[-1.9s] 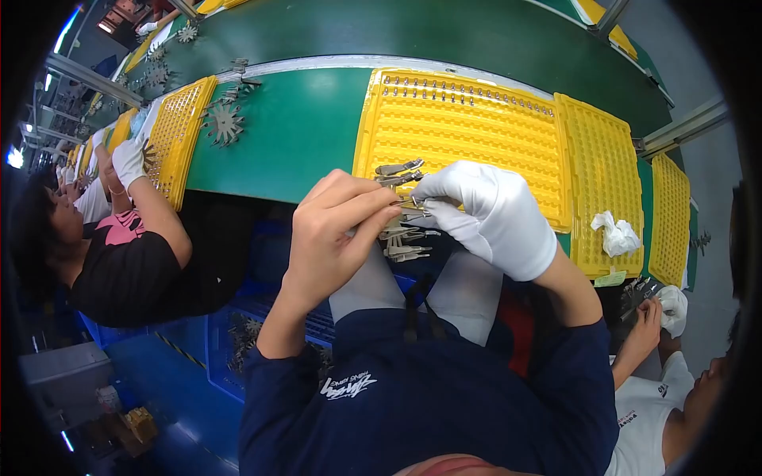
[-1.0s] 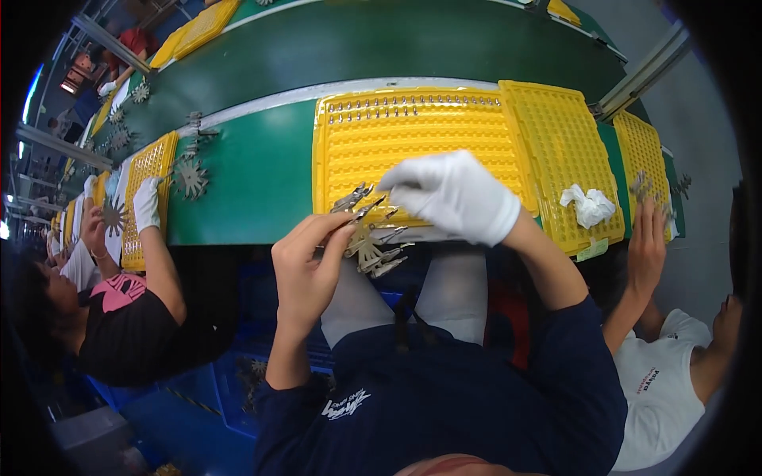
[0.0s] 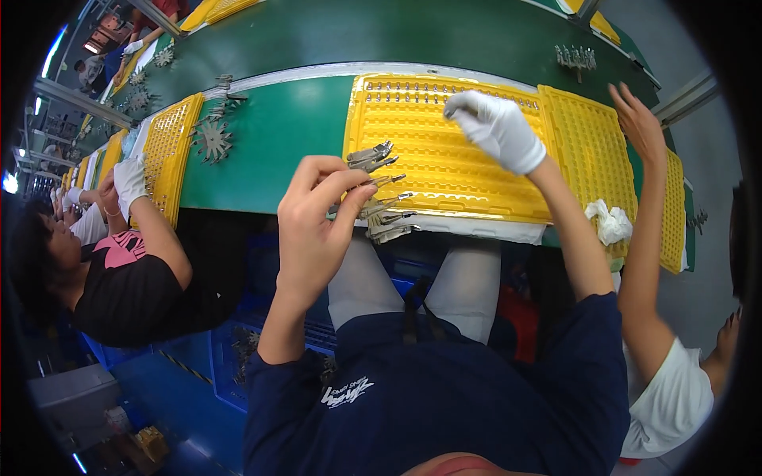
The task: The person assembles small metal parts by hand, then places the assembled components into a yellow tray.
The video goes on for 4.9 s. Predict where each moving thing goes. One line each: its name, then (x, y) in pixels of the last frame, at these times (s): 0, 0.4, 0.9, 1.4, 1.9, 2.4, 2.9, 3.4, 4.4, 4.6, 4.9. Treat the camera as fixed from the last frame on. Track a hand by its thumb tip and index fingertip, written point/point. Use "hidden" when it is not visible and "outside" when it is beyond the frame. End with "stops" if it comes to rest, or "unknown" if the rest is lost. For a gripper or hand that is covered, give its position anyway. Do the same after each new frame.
star-shaped metal fixture: (375, 195) (411, 201) (410, 206) (357, 188) (358, 208) (367, 213) (389, 227) (389, 222) (357, 206) (350, 198) (362, 197)
small shiny metal part: (450, 117) (426, 182) (415, 191) hidden hidden hidden hidden hidden hidden hidden hidden
small shiny metal part: hidden hidden hidden hidden (451, 101) (417, 171) (406, 203) (389, 208) hidden hidden hidden
left hand: (365, 189)/(361, 178) (404, 191)/(404, 182) (405, 200)/(405, 191) (347, 198)/(339, 177) (357, 214)/(355, 205) (365, 206)/(364, 198) (382, 220)/(382, 210) (376, 218)/(376, 208) (339, 194)/(342, 181) (341, 193)/(343, 181) (353, 197)/(355, 182)
right hand: (456, 114)/(448, 108) (436, 185)/(432, 172) (427, 197)/(418, 184) (454, 98)/(446, 95) (456, 106)/(453, 102) (430, 169)/(424, 162) (420, 201)/(416, 194) (402, 216)/(394, 199) (444, 96)/(429, 96) (442, 96)/(429, 97) (421, 134)/(413, 127)

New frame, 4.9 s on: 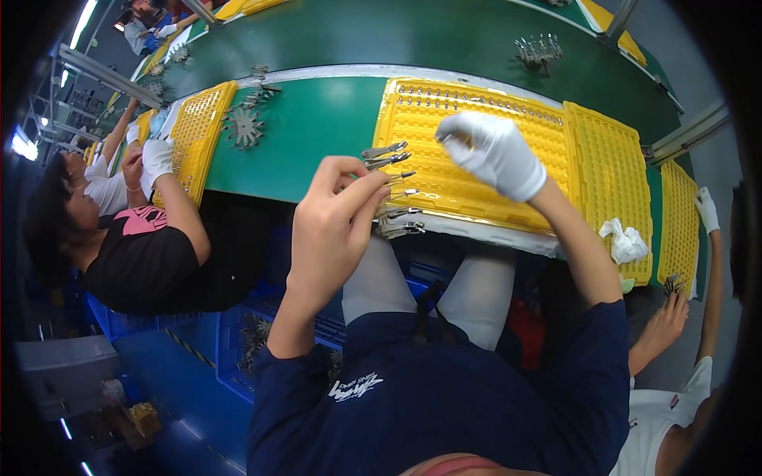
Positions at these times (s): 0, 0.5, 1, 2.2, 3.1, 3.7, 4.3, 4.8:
star-shaped metal fixture: (387, 194) (432, 189) (426, 194) (339, 194) (313, 222) (272, 237) (387, 71) (370, 21)
small shiny metal part: (441, 138) (435, 189) (401, 196) hidden hidden hidden hidden hidden
small shiny metal part: hidden hidden hidden (419, 159) (394, 189) (389, 193) hidden hidden
left hand: (377, 193)/(381, 180) (404, 199)/(407, 187) (385, 208)/(388, 195) (358, 192)/(357, 179) (378, 204)/(379, 197) (377, 210)/(375, 204) (368, 65)/(365, 67) (361, 34)/(350, 24)
right hand: (447, 140)/(440, 132) (447, 190)/(437, 178) (443, 163)/(439, 152) (430, 152)/(426, 147) (416, 192)/(408, 179) (405, 204)/(399, 191) (438, 114)/(435, 86) (501, 213)/(500, 199)

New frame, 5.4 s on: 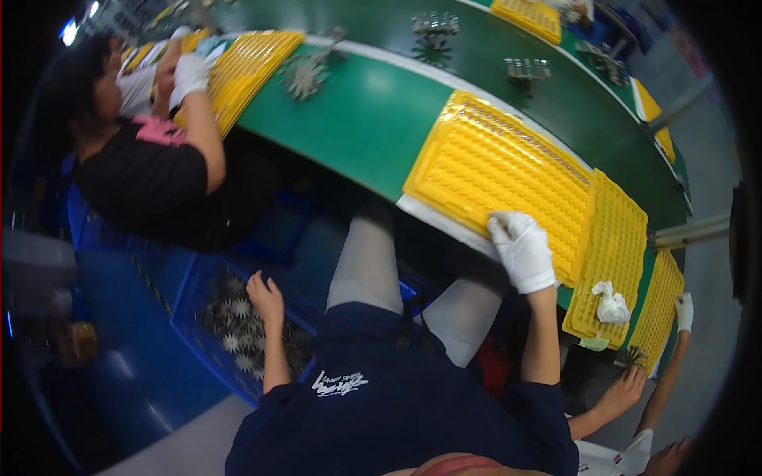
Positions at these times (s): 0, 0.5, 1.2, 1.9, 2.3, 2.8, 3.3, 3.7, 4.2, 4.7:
star-shaped metal fixture: hidden hidden (304, 336) (238, 256) (401, 109) (417, 96) (417, 96) (391, 95) (392, 93) (342, 118)
left hand: (268, 280)/(258, 274) (311, 332)/(300, 337) (309, 340)/(307, 338) (235, 267)/(217, 256) (379, 97)/(364, 89) (371, 119)/(358, 104) (349, 169)/(342, 158) (342, 119)/(331, 115) (339, 102)/(332, 103) (336, 127)/(340, 124)
right hand: (489, 224)/(492, 220) (487, 203)/(492, 203) (500, 202)/(505, 203) (479, 211)/(483, 210) (476, 215)/(481, 215) (475, 216)/(480, 216) (469, 221)/(476, 219) (473, 219)/(478, 217) (479, 218)/(482, 214) (510, 141)/(505, 135)

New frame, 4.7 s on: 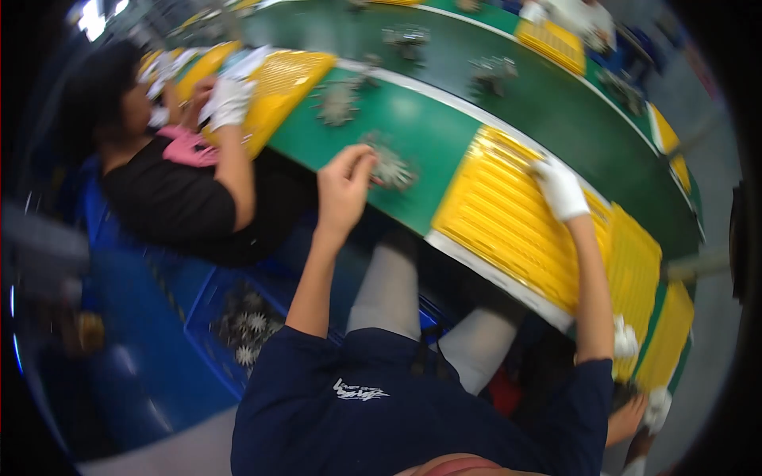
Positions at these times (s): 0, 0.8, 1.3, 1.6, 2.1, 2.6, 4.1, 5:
star-shaped metal fixture: (387, 165) (247, 270) (365, 268) (397, 272) (419, 266) (447, 250) (420, 221) (405, 233)
small shiny metal part: hidden hidden (397, 250) (419, 253) (426, 250) (441, 232) hidden hidden
small shiny metal part: hidden hidden hidden hidden hidden hidden (512, 161) (436, 221)
left hand: (368, 159)/(371, 156) (311, 242)/(311, 236) (378, 262)/(375, 255) (400, 261)/(395, 256) (412, 261)/(408, 256) (427, 246)/(422, 233) (383, 250)/(386, 236) (402, 233)/(404, 225)
right hand: (534, 176)/(530, 170) (530, 162)/(526, 156) (414, 255)/(406, 242) (434, 263)/(425, 248) (442, 262)/(434, 246) (454, 240)/(451, 226) (519, 167)/(514, 163) (448, 226)/(445, 212)

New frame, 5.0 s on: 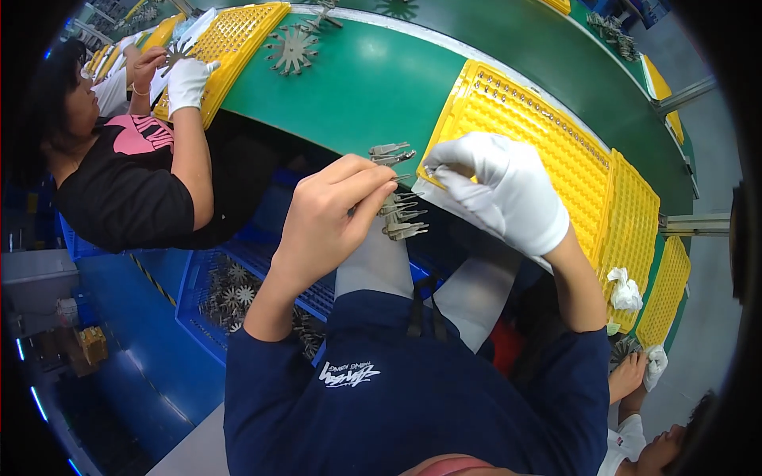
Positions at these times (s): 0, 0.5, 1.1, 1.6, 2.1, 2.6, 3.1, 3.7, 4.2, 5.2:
star-shaped metal fixture: (395, 194) (396, 199) (405, 198) (390, 195) (363, 172) (383, 183) (428, 195) (432, 197) (436, 199) (390, 165)
small shiny metal part: (429, 170) (410, 188) (414, 189) (391, 178) hidden hidden hidden hidden hidden hidden
small shiny metal part: hidden hidden hidden hidden hidden (507, 93) (445, 186) (463, 191) (442, 189) hidden
left hand: (388, 186)/(390, 176) (393, 198)/(396, 187) (400, 200)/(403, 185) (372, 189)/(377, 179) (361, 198)/(355, 179) (368, 182)/(371, 167) (415, 195)/(421, 184) unknown
right hand: (443, 176)/(439, 159) (424, 195)/(417, 177) (436, 197)/(426, 178) (471, 140)/(469, 128) (505, 104)/(499, 100) (508, 102)/(505, 96) (456, 194)/(454, 179) (473, 207)/(468, 187) (451, 200)/(447, 184) (498, 97)/(494, 91)

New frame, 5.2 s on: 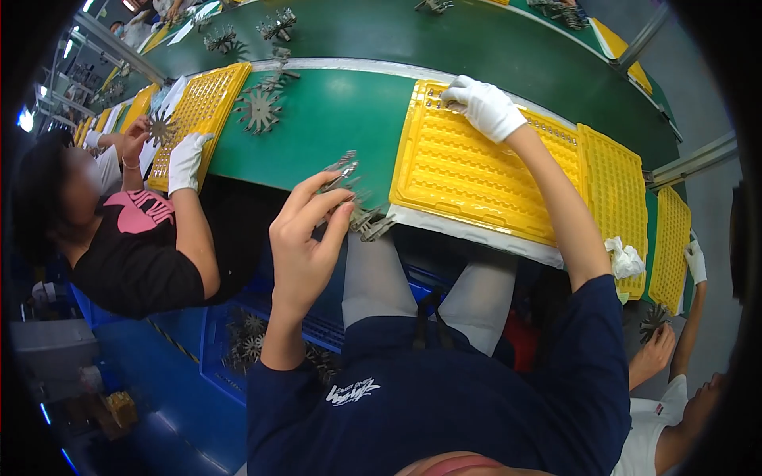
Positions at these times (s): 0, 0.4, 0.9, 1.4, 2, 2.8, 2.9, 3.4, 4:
star-shaped metal fixture: (356, 200) (387, 217) (397, 225) (409, 222) (347, 205) (404, 224) (401, 219) (404, 224) (343, 213)
small shiny metal part: (445, 104) (403, 201) (408, 212) (408, 218) hidden hidden hidden hidden hidden
small shiny metal part: hidden (441, 106) (441, 106) (441, 106) (427, 103) (411, 216) (411, 212) (403, 215) hidden
left hand: (349, 210)/(347, 198) (378, 219)/(375, 208) (386, 227)/(386, 219) (390, 224)/(392, 215) (348, 226)/(331, 208) (390, 219)/(390, 211) (390, 220)/(391, 211) (397, 228)/(399, 217) (334, 219)/(324, 205)
right hand: (452, 107)/(447, 102) (416, 205)/(409, 191) (420, 219)/(413, 205) (427, 207)/(422, 195) (439, 105)/(426, 104) (421, 219)/(413, 205) (424, 217)/(416, 203) (420, 228)/(412, 213) (437, 104)/(428, 97)

